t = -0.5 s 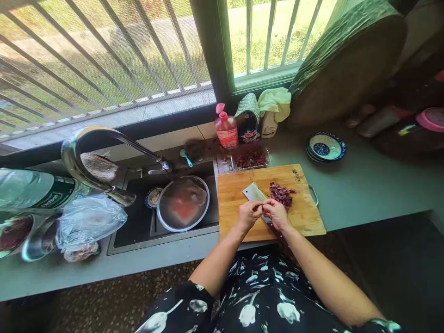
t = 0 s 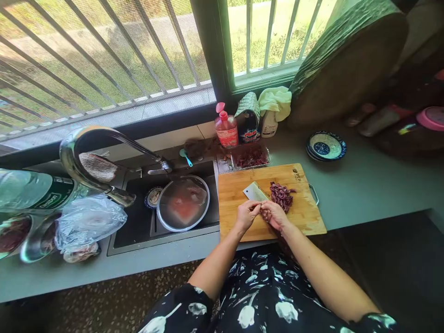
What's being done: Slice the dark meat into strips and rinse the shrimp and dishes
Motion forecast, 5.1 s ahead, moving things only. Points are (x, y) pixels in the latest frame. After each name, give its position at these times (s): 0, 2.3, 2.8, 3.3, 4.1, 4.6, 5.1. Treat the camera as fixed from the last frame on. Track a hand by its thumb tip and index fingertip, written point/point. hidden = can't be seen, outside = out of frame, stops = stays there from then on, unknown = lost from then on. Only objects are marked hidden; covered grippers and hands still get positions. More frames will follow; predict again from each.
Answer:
cleaver with dark wooden handle: (258, 197) (258, 197) (258, 206) (246, 216) (281, 201) (278, 199) (274, 202)
left hand: (260, 206)/(263, 205) (72, 228)/(69, 227) unknown

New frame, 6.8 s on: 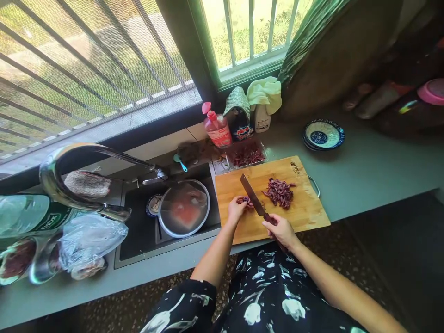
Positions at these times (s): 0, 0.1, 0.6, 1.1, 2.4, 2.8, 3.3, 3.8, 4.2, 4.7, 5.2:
cleaver with dark wooden handle: (255, 201) (253, 198) (251, 198) (249, 199) (253, 204) (254, 205) (253, 208) (259, 201) (255, 200) (268, 194) (243, 207)
small piece of dark meat: (245, 202) (244, 201) (245, 202) (243, 203) (243, 204) (243, 203) (242, 204) (242, 204) (246, 201) (234, 202) (218, 207)
left hand: (247, 202)/(245, 198) (247, 202)/(244, 198) (246, 202)/(244, 202) (246, 203)/(245, 203) (239, 204)/(240, 200) (243, 204)/(243, 200) (242, 206)/(241, 201) (244, 207)/(241, 203) (247, 205)/(247, 202) (239, 205)/(238, 203) (222, 209)/(221, 204)
right hand: (264, 223)/(264, 220) (260, 221)/(261, 218) (256, 218)/(256, 219) (256, 219)/(258, 225) (260, 224)/(261, 228) (260, 226)/(260, 230) (262, 230)/(262, 230) (265, 221)/(267, 226) (261, 220)/(263, 223) (271, 216)/(273, 221) (253, 227)/(254, 220)

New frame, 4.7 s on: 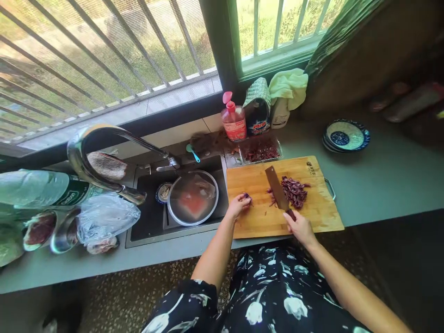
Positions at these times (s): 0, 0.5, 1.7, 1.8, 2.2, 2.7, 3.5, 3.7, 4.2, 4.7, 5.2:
cleaver with dark wooden handle: (280, 192) (252, 202) (256, 201) stops
small piece of dark meat: (246, 197) (230, 200) (209, 209) (209, 209) (207, 214) (209, 220) (160, 238) (131, 254) (90, 259) (82, 251) (72, 253)
left hand: (252, 200)/(250, 198) (234, 203)/(233, 197) (207, 211)/(209, 205) (207, 210)/(209, 205) (202, 211)/(208, 205) (204, 221)/(206, 214) (154, 241)/(160, 231) (126, 249)/(136, 240) (74, 263)/(90, 250) (74, 251)/(81, 249) (67, 253)/(73, 251)
right hand: (284, 214)/(285, 220) (264, 223)/(265, 217) (209, 213)/(208, 210) (209, 213)/(208, 209) (208, 213)/(208, 209) (210, 220)/(207, 217) (161, 235)/(159, 235) (131, 249)/(127, 249) (95, 251)/(93, 253) (87, 243)/(88, 246) (92, 231)/(96, 229)

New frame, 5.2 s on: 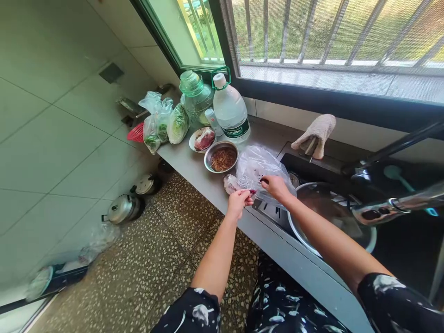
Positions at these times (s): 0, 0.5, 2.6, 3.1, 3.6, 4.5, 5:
small piece of dark meat: (251, 193) (253, 191) (325, 232) (366, 245) outside hidden hidden
left hand: (250, 191)/(250, 191) (254, 192)/(253, 188) (336, 241)/(327, 233) (373, 253)/(365, 244) outside outside outside
right hand: (263, 183)/(262, 181) (258, 188)/(254, 186) (341, 231)/(337, 233) (422, 304)/(418, 296) outside unknown

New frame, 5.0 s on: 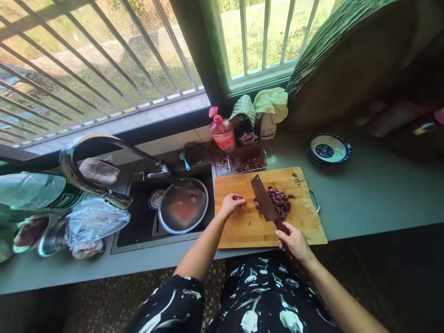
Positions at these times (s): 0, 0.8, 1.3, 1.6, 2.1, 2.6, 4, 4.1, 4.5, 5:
cleaver with dark wooden handle: (267, 203) (251, 204) (244, 207) (246, 207) (249, 205) (244, 207) stops
small piece of dark meat: (239, 198) (238, 207) stops
left hand: (247, 200)/(242, 197) (240, 210)/(242, 208) (238, 210)/(238, 205) (238, 211)/(238, 207) (240, 209)/(241, 208) (238, 210)/(239, 209) stops
right hand: (276, 231)/(276, 231) (256, 230)/(256, 230) (249, 234)/(250, 229) (251, 233)/(252, 229) (253, 233)/(254, 228) (250, 234)/(251, 231) (249, 229)/(252, 229) (249, 224)/(251, 225) (250, 227)/(251, 226) (247, 229)/(251, 228)

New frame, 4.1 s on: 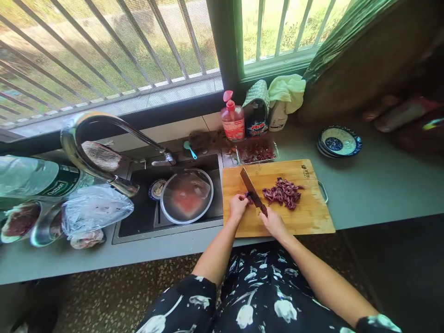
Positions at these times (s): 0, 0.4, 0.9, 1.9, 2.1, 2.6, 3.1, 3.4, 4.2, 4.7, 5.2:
cleaver with dark wooden handle: (253, 191) (254, 193) (251, 194) (263, 192) (254, 194) (248, 212) (246, 209) (241, 207) (232, 206) stops
small piece of dark meat: (248, 197) (246, 196) (246, 198) (198, 206) (194, 207) (197, 204) (192, 204) (187, 203) (146, 214) (118, 227) (88, 237)
left hand: (246, 199)/(246, 200) (249, 198)/(247, 198) (248, 200)/(247, 201) (199, 204)/(200, 201) (197, 204)/(198, 202) (199, 200)/(201, 203) (191, 197)/(196, 200) (185, 196)/(191, 199) (146, 218)/(149, 211) (115, 229)/(116, 224) (88, 239)/(91, 236)
right hand: (261, 213)/(262, 213) (263, 215)/(262, 215) (259, 217)/(262, 216) (258, 214)/(262, 219) (249, 217)/(253, 221) (246, 230)/(249, 224) (257, 232)/(259, 227) (241, 224)/(243, 219) (150, 213)/(153, 212) (126, 222)/(129, 224) (94, 223)/(95, 226)

